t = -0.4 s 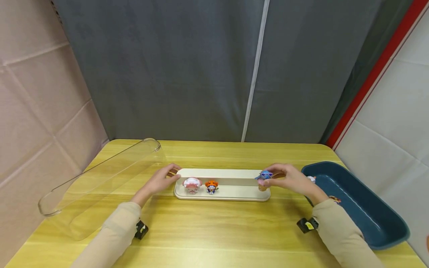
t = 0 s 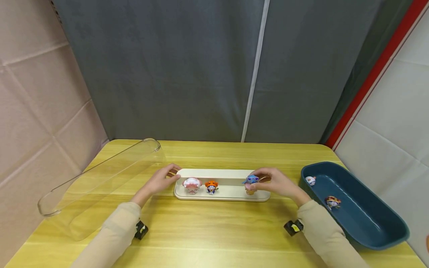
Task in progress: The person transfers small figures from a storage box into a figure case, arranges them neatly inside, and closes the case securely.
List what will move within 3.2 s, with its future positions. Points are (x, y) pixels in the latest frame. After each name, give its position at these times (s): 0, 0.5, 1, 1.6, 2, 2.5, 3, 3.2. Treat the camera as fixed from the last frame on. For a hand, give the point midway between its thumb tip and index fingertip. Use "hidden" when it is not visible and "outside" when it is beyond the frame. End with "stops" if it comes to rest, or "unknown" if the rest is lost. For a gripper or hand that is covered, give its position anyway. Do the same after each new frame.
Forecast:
figure with blue hat: (251, 184) (239, 184) (232, 185) stops
right hand: (251, 184) (237, 185) (230, 184) (227, 186) (226, 184) (228, 183) (242, 173) unknown

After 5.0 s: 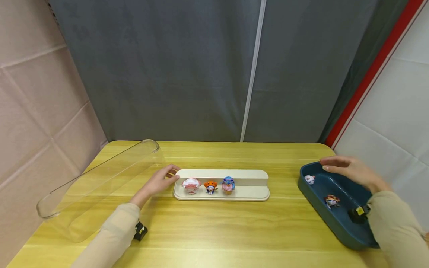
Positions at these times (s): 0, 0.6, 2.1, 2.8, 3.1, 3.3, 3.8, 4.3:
figure with brown striped hat: (331, 201) (331, 201) (330, 200) (328, 194) (327, 188) (326, 184) (314, 177) (295, 177)
right hand: (326, 165) (332, 182) (333, 199) (333, 191) (331, 185) (329, 181) (316, 175) (297, 175)

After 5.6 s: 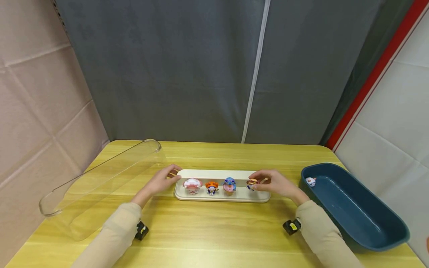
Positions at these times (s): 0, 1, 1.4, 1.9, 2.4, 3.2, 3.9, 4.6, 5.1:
figure with brown striped hat: (252, 185) (246, 191) stops
right hand: (252, 184) (244, 191) (245, 190) (245, 187) (254, 180) (283, 166) (317, 158) (329, 161) (327, 170)

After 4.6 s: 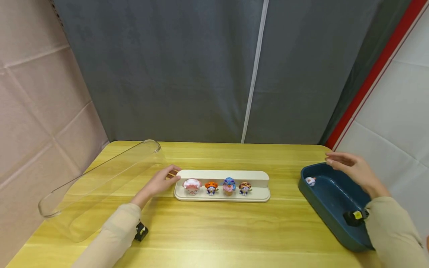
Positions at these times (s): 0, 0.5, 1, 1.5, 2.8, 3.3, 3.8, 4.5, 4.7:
small figure with white hat: (310, 181) (310, 181) (310, 181) (310, 181) (318, 176) (320, 169) (311, 166) (295, 168) (288, 169)
right hand: (329, 160) (326, 170) (316, 178) (313, 181) (318, 174) (322, 167) (312, 164) (294, 166) (288, 168)

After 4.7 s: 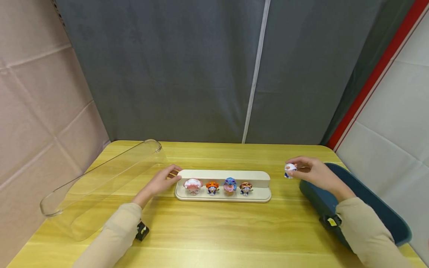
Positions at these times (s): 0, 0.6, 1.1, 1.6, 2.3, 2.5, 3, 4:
small figure with white hat: (290, 170) (271, 180) (263, 187) stops
right hand: (289, 169) (269, 180) (262, 187) (260, 189) (260, 189) (260, 189) (273, 181) (271, 197)

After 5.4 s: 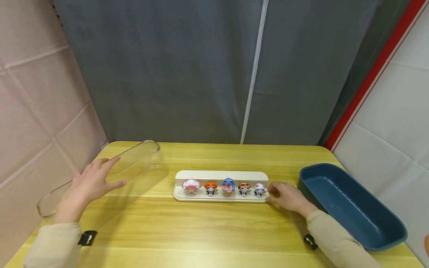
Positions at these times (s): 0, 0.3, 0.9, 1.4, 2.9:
clear plastic case cover: (104, 188) (104, 187) (104, 187) (105, 186) (152, 142)
left hand: (120, 170) (119, 171) (119, 171) (119, 171) (160, 135)

